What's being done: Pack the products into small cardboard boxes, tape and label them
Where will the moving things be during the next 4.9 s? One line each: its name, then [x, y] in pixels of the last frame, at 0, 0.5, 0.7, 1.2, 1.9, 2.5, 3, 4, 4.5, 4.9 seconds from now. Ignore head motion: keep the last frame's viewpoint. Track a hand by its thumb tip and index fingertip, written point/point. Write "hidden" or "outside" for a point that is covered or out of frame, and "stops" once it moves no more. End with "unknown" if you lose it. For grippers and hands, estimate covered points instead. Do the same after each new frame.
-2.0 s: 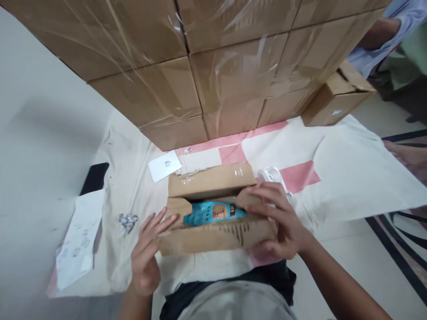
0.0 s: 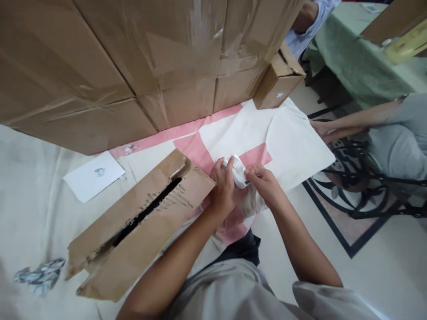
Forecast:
small cardboard box with torn flaps: [141, 222] [141, 222] [141, 222] [141, 222] [141, 222] [146, 241] [154, 236] [108, 296] [72, 294] [79, 297]
strip of clear tape: [248, 176] [251, 185] [251, 185] [251, 187] [201, 262] outside [124, 235] [109, 274] hidden hidden
left hand: [247, 181]/[232, 157] [252, 184]/[234, 159] [252, 184]/[234, 159] [248, 184]/[235, 160] [190, 266]/[202, 271] outside [124, 253]/[112, 241] outside/[64, 261] outside [24, 186]/[51, 184]
right hand: [244, 169]/[250, 180] [251, 184]/[263, 199] [248, 185]/[260, 199] [249, 188]/[256, 202] [208, 274]/[204, 288] [154, 229]/[136, 200] [148, 223]/[136, 195] [126, 263]/[125, 240] [94, 172]/[94, 171] [27, 181]/[44, 183]

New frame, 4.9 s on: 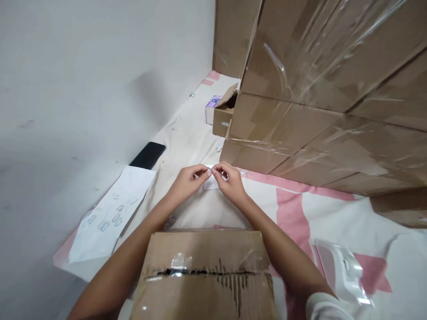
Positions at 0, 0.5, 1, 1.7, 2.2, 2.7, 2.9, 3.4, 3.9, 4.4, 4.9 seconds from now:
small white label sticker: [211, 171] [210, 175] [208, 174] [208, 176] [209, 176] [210, 176] [210, 176] [213, 176] [221, 170] [226, 168] [242, 164]
left hand: [213, 173]/[212, 175] [210, 175]/[209, 182] [205, 174]/[204, 182] [204, 176]/[205, 183] [204, 177]/[205, 182] [206, 178]/[205, 182] [205, 179]/[206, 182] [206, 179]/[206, 183] [207, 177]/[203, 184] [218, 176]/[210, 176] [243, 169]/[238, 166]
right hand: [213, 169]/[212, 173] [212, 172]/[212, 177] [212, 179]/[208, 176] [210, 180]/[207, 179] [211, 177]/[210, 180] [214, 175]/[213, 179] [215, 173]/[214, 178] [219, 170]/[218, 177] [226, 165]/[226, 170] [232, 163]/[229, 168] [253, 161]/[245, 167]

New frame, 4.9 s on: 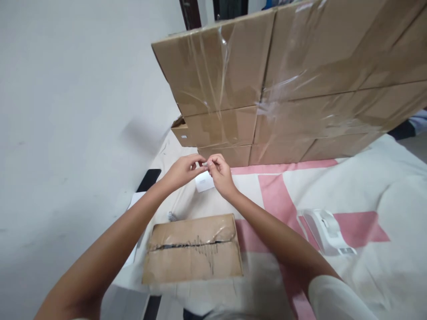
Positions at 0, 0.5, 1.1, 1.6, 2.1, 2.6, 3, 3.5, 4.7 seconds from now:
small cardboard box with torn flaps: [192, 249] [192, 249] [197, 251] [196, 258] [197, 259] [194, 260] [194, 260] [196, 259] [196, 255]
small white label sticker: [206, 164] [228, 183] [241, 234] [239, 240] [238, 242] [238, 243] [239, 244] [238, 243] [235, 235]
left hand: [208, 167]/[207, 166] [227, 188]/[220, 194] [185, 221]/[194, 214] [191, 232]/[193, 222] [190, 233]/[193, 223] [189, 231]/[192, 225] [189, 230]/[192, 225] [191, 230]/[193, 225] [197, 234]/[190, 226]
right hand: [208, 160]/[209, 166] [227, 187]/[225, 185] [246, 235]/[243, 230] [244, 239]/[237, 237] [242, 242]/[235, 240] [241, 248]/[239, 251] [241, 251]/[239, 245] [243, 249]/[237, 246] [241, 241]/[234, 239]

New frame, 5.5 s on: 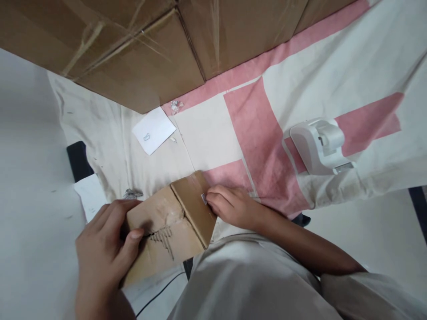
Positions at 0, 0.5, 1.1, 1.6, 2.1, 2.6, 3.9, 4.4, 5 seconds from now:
small cardboard box with torn flaps: [169, 227] [166, 229] [166, 231] [168, 231] [168, 229] [166, 231] [184, 191] [186, 190] outside
right hand: [211, 199]/[205, 201] [214, 205]/[209, 203] [214, 206]/[204, 205] [211, 202]/[205, 202] [215, 199]/[205, 203] [213, 202]/[205, 194] [207, 202]/[209, 199] [208, 205]/[203, 196] outside

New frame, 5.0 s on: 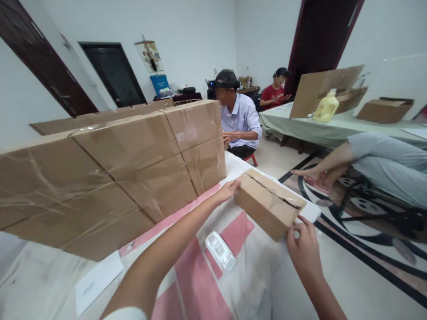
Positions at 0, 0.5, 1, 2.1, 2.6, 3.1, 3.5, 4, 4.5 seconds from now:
small cardboard box with torn flaps: [268, 203] [260, 190] [241, 166] [235, 163] stops
small cardboard box: hidden hidden hidden [53, 225] outside outside outside outside outside
purple tissue pack: hidden hidden hidden hidden hidden [131, 306] [120, 315] hidden outside
left hand: [242, 182]/[243, 182] [176, 212]/[188, 207] outside/[81, 306] unknown
right hand: [291, 228]/[291, 233] [272, 211]/[273, 216] [243, 179]/[246, 180] [38, 247]/[59, 219] unknown

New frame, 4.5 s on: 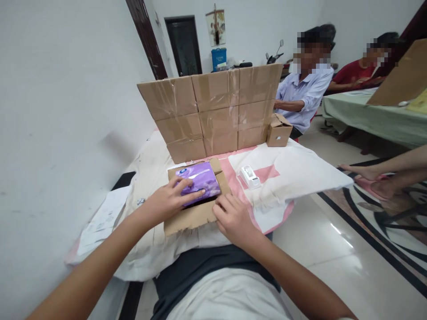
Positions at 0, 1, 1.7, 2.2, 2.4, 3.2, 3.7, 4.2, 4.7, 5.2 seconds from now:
small cardboard box: [193, 206] [197, 196] [199, 195] [196, 181] stops
purple tissue pack: [198, 182] [198, 195] hidden hidden hidden hidden hidden hidden hidden hidden
strip of clear tape: hidden hidden hidden hidden hidden [255, 182] [255, 182] [257, 185] [229, 190] [189, 166]
left hand: [184, 195]/[203, 191] [172, 186]/[177, 172] [197, 206]/[202, 188] [197, 189]/[208, 180] [242, 200]/[250, 187] [256, 186]/[246, 163] [255, 183]/[247, 163] [256, 186]/[248, 163] [229, 194]/[229, 190] [178, 169]/[176, 169]
right hand: [222, 212]/[216, 215] [224, 193]/[220, 194] [243, 174]/[242, 171] [252, 171]/[253, 173] [251, 172]/[253, 173] [252, 178]/[257, 185] [251, 177]/[258, 186] [254, 182]/[261, 188] [227, 197]/[229, 197] [202, 175]/[202, 163]

